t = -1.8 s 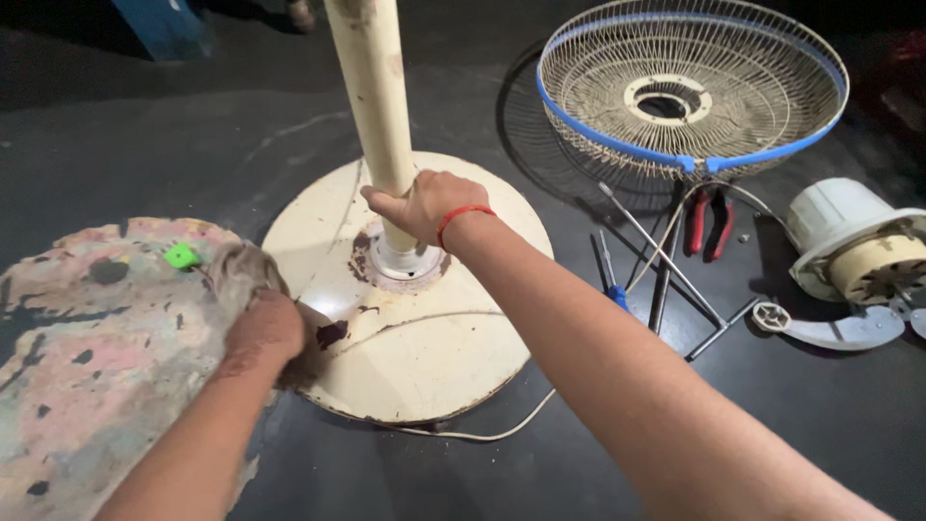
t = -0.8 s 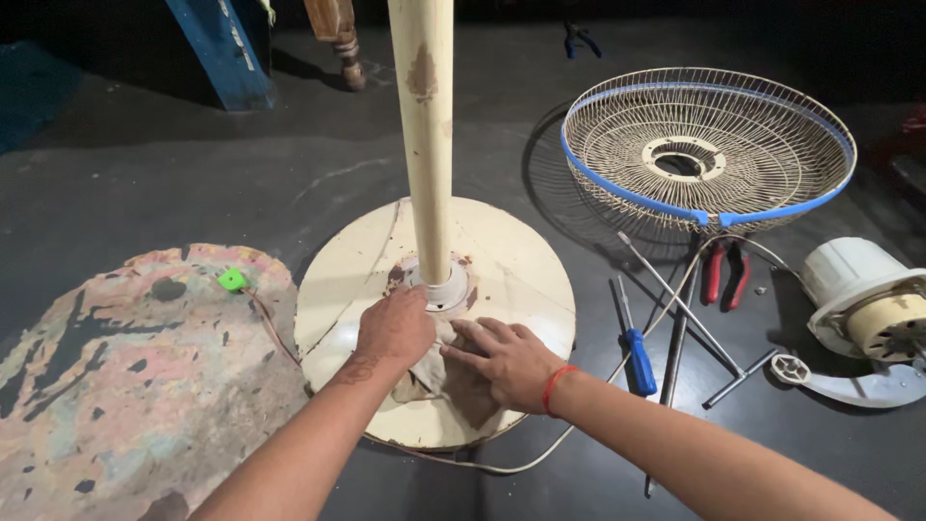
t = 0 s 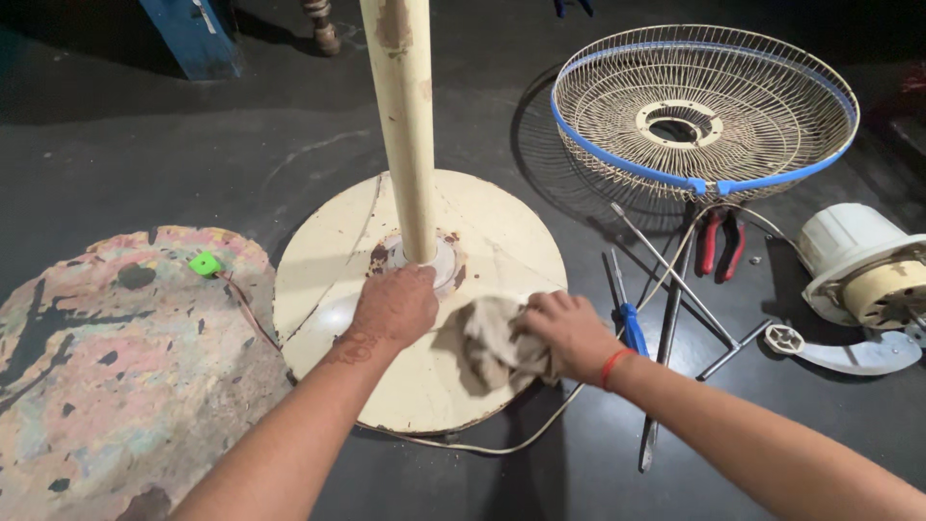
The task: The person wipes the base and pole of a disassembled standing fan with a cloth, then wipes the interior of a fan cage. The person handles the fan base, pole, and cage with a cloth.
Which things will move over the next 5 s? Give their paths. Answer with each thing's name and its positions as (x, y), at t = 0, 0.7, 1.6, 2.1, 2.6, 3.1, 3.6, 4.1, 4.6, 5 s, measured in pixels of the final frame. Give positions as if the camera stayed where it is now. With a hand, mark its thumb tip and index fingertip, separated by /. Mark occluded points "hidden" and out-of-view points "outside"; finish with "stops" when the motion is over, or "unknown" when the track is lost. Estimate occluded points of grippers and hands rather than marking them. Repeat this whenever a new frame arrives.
beige cleaning cloth: (503, 342) (403, 416) (465, 198) (466, 176) (523, 214) (518, 277) (357, 366) (371, 203) (325, 207) (290, 326)
left hand: (424, 292)/(424, 288) (406, 289)/(405, 290) (435, 313)/(411, 272) (435, 312)/(410, 272) (431, 315)/(410, 264) (398, 328)/(376, 287) (322, 328)/(330, 302) (308, 323)/(313, 306) (293, 294)/(290, 279) (261, 283)/(252, 267)
right hand: (538, 360)/(518, 328) (440, 418)/(388, 408) (492, 233)/(472, 203) (493, 193)/(469, 168) (545, 269)/(533, 222) (551, 307)/(530, 274) (397, 390)/(356, 381) (361, 227)/(371, 197) (322, 227)/(325, 201) (312, 361)/(296, 326)

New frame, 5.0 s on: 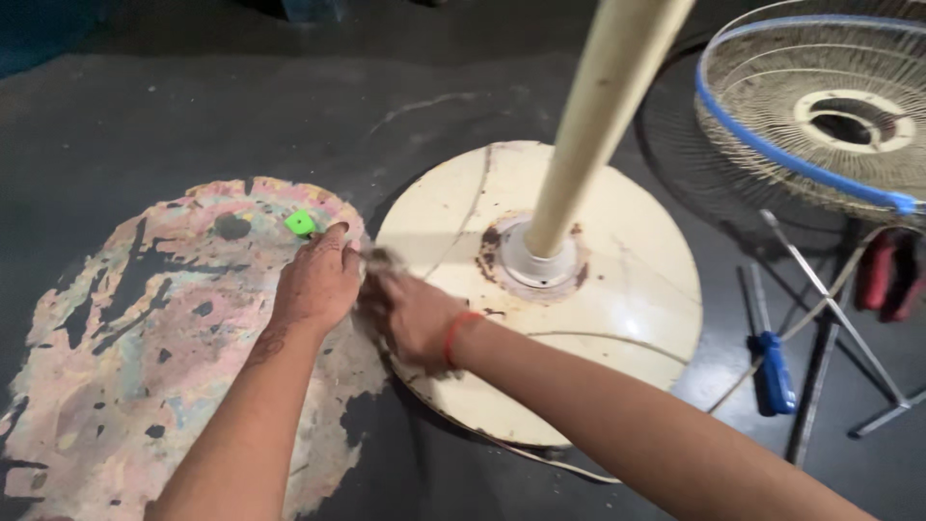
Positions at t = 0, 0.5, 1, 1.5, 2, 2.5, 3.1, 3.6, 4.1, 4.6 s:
beige cleaning cloth: (376, 297) (576, 358) (583, 185) (423, 194) (455, 137) (552, 167) (665, 201) (648, 261) (526, 355) (500, 427)
left hand: (355, 247)/(344, 228) (492, 279)/(475, 244) (538, 291)/(511, 251) (503, 265)/(508, 251) (496, 260)/(506, 255) (524, 286)/(509, 255) (525, 291)/(498, 242) (505, 306)/(483, 265) (443, 321)/(440, 308) (469, 313)/(451, 296)
right hand: (397, 338)/(381, 297) (644, 387)/(594, 360) (603, 213)/(579, 181) (460, 193)/(431, 187) (473, 147)/(465, 133) (563, 153)/(571, 131) (659, 229)/(666, 216) (684, 312)/(654, 238) (566, 391)/(517, 345) (516, 453)/(481, 451)

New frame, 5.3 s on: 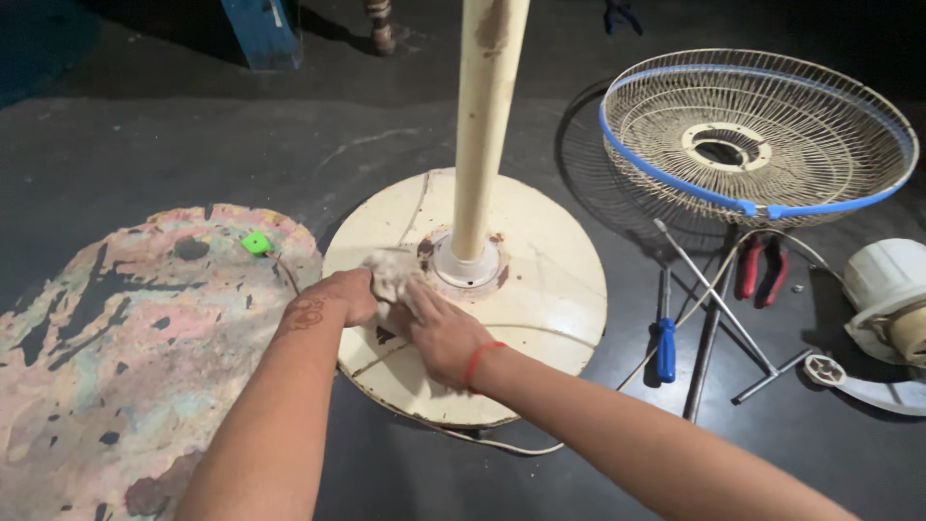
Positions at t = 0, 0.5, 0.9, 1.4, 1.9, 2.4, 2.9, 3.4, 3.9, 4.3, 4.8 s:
beige cleaning cloth: (394, 287) (440, 170) (440, 155) (351, 192) (327, 321) (448, 323) (384, 377) (557, 314) (556, 230) (518, 242) (450, 149)
green plug with power cord: (256, 243) (256, 243) (256, 243) (256, 243) (216, 274) (208, 281) stops
left hand: (359, 299)/(364, 283) (356, 276)/(359, 282) (371, 268)/(361, 279) (347, 266)/(346, 273) (323, 263)/(319, 267) (398, 303)/(393, 302) (398, 292)/(403, 286) (431, 300)/(428, 262) (472, 288)/(438, 267) (481, 274)/(449, 262) (459, 271)/(444, 266)
right hand: (422, 341)/(415, 316) (420, 199)/(441, 175) (423, 165)/(444, 160) (348, 222)/(352, 211) (333, 343)/(316, 332) (502, 353)/(469, 328) (428, 403)/(384, 377) (598, 324)/(569, 299) (556, 265)/(551, 236) (492, 204)/(488, 188) (467, 166)/(456, 158)

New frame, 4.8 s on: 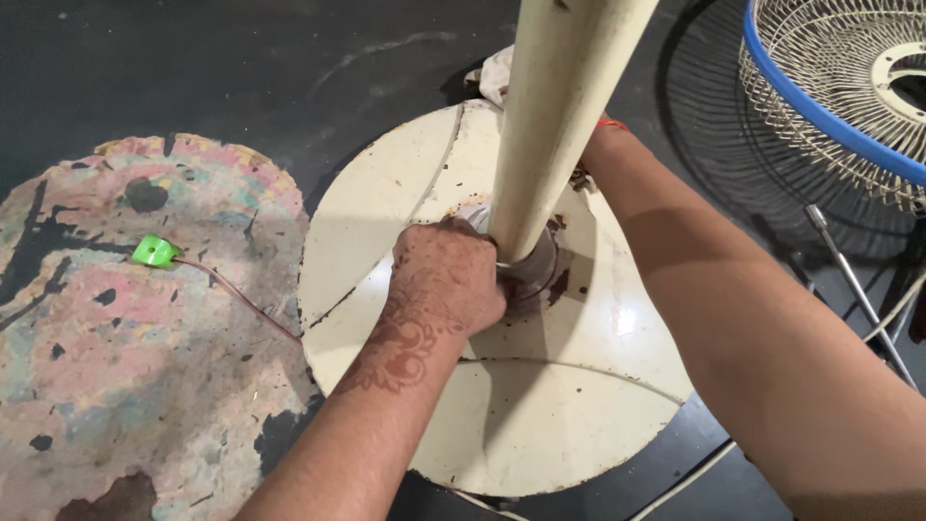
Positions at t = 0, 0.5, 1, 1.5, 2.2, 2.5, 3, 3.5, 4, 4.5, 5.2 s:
beige cleaning cloth: (496, 78) (623, 120) (710, 230) (856, 264) (613, 307) (594, 283) (519, 321) (406, 265) (321, 365) (461, 442) (484, 390)
left hand: (485, 285)/(465, 271) (517, 289)/(472, 266) (498, 293)/(463, 262) (456, 335)/(449, 293) (405, 339)/(403, 299) (406, 336)/(416, 298) (393, 346)/(412, 314) (330, 313)/(341, 275) (280, 295)/(286, 252) (351, 323)/(379, 275) (399, 332)/(431, 296)
right hand: (519, 106)/(503, 93) (606, 155)/(605, 133) (685, 262)/(690, 229) (873, 273)/(841, 219) (620, 310)/(596, 256) (636, 327)/(582, 250) (598, 396)/(524, 338) (441, 311)/(420, 261) (358, 377)/(318, 353) (473, 430)/(456, 433) (511, 409)/(467, 397)

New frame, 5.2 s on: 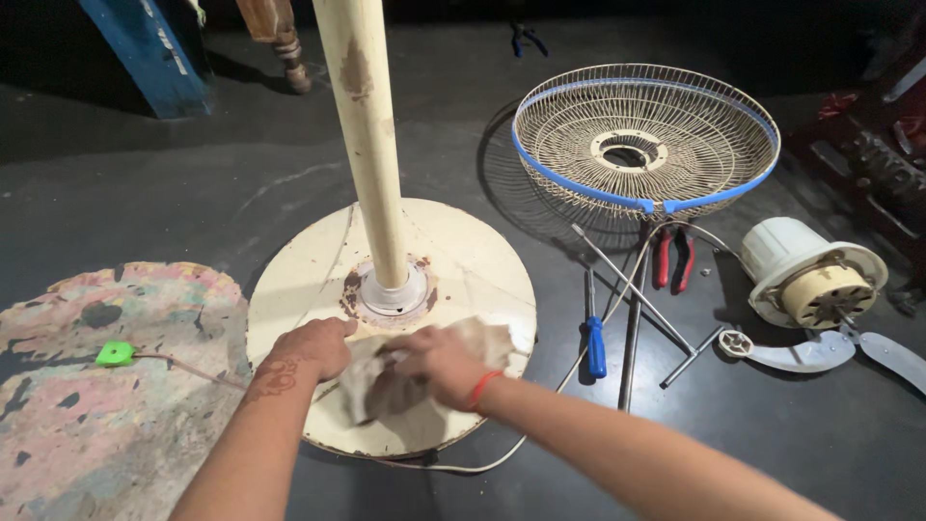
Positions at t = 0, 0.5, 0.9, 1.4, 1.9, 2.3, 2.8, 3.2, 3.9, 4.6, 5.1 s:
beige cleaning cloth: (405, 373) (414, 352) (446, 305) (486, 241) (319, 255) (442, 216) (576, 286) (540, 324) (436, 301) (195, 369) (162, 378)
cream fan stand with round base and pole: (394, 294) (394, 294) (394, 294) (394, 294) (394, 294) (394, 294) (394, 294) (394, 296) (242, 288) outside outside
left hand: (335, 347)/(354, 324) (338, 346)/(351, 331) (349, 339)/(349, 330) (390, 320)/(367, 304) (362, 305)/(369, 297) (391, 320)/(369, 301) (410, 254)/(344, 191) (412, 194)/(387, 161) (178, 129)/(140, 95) outside outside
right hand: (427, 382)/(394, 382) (469, 362)/(426, 354) (504, 335)/(459, 309) (486, 257)/(485, 238) (364, 241)/(320, 244) (447, 227)/(427, 204) (565, 264)/(569, 255) (527, 291)/(546, 306) (424, 268)/(428, 277) (159, 341)/(185, 329) (129, 340)/(155, 341)

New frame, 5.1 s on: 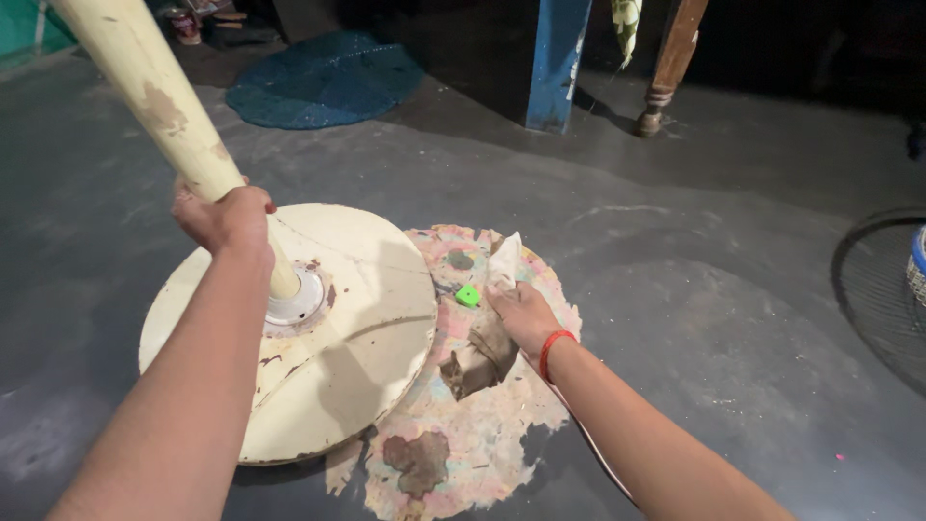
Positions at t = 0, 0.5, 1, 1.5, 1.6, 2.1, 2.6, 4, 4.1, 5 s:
beige cleaning cloth: (489, 326) (490, 324) (615, 300) outside outside outside outside outside outside outside
cream fan stand with round base and pole: (287, 300) (276, 316) (470, 295) (470, 295) (470, 295) hidden hidden hidden hidden hidden
wire fan cage with blue rim: (919, 268) (919, 268) (919, 268) (919, 268) outside outside outside outside outside outside
left hand: (263, 198)/(222, 166) (227, 203)/(133, 189) (413, 174)/(318, 161) (800, 264)/(735, 221) (855, 292)/(792, 244) (919, 337)/(884, 294) (878, 353)/(854, 320) (892, 371)/(869, 336) (894, 371)/(870, 336) (841, 380)/(823, 352)
right hand: (489, 287)/(492, 295) (495, 289)/(496, 292) (629, 258)/(639, 265) outside outside outside outside outside outside outside

